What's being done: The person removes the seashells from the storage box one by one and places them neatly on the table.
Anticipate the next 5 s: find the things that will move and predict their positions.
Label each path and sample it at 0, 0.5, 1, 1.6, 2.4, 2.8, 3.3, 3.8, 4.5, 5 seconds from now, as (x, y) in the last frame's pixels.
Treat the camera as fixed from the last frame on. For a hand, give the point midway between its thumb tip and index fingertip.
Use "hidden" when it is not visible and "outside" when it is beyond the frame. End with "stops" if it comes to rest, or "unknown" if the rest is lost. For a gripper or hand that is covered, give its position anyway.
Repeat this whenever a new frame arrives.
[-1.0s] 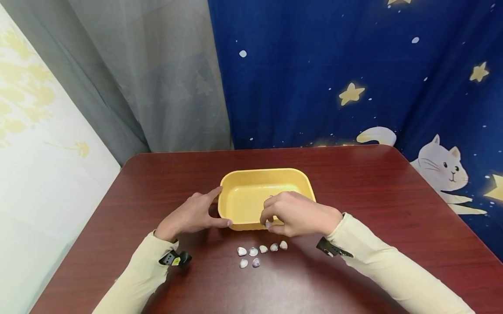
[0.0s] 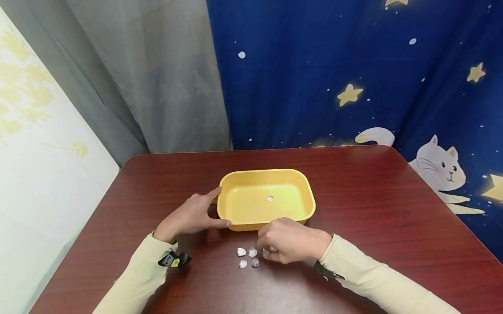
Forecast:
right hand: (263, 255) (262, 261) (261, 261) (261, 261) (268, 247) (269, 215) (263, 197) (265, 198) (267, 196) (266, 189)

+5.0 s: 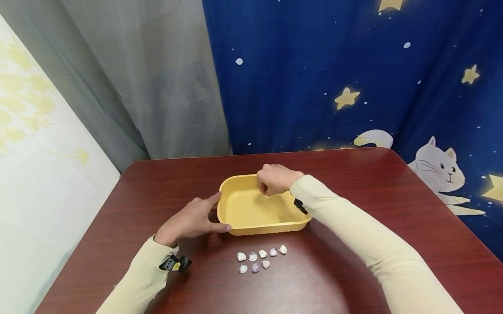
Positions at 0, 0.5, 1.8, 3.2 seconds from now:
small white and lilac seashell: hidden hidden (274, 250) (276, 264)
right hand: (265, 192) (265, 195) (274, 244) (274, 258)

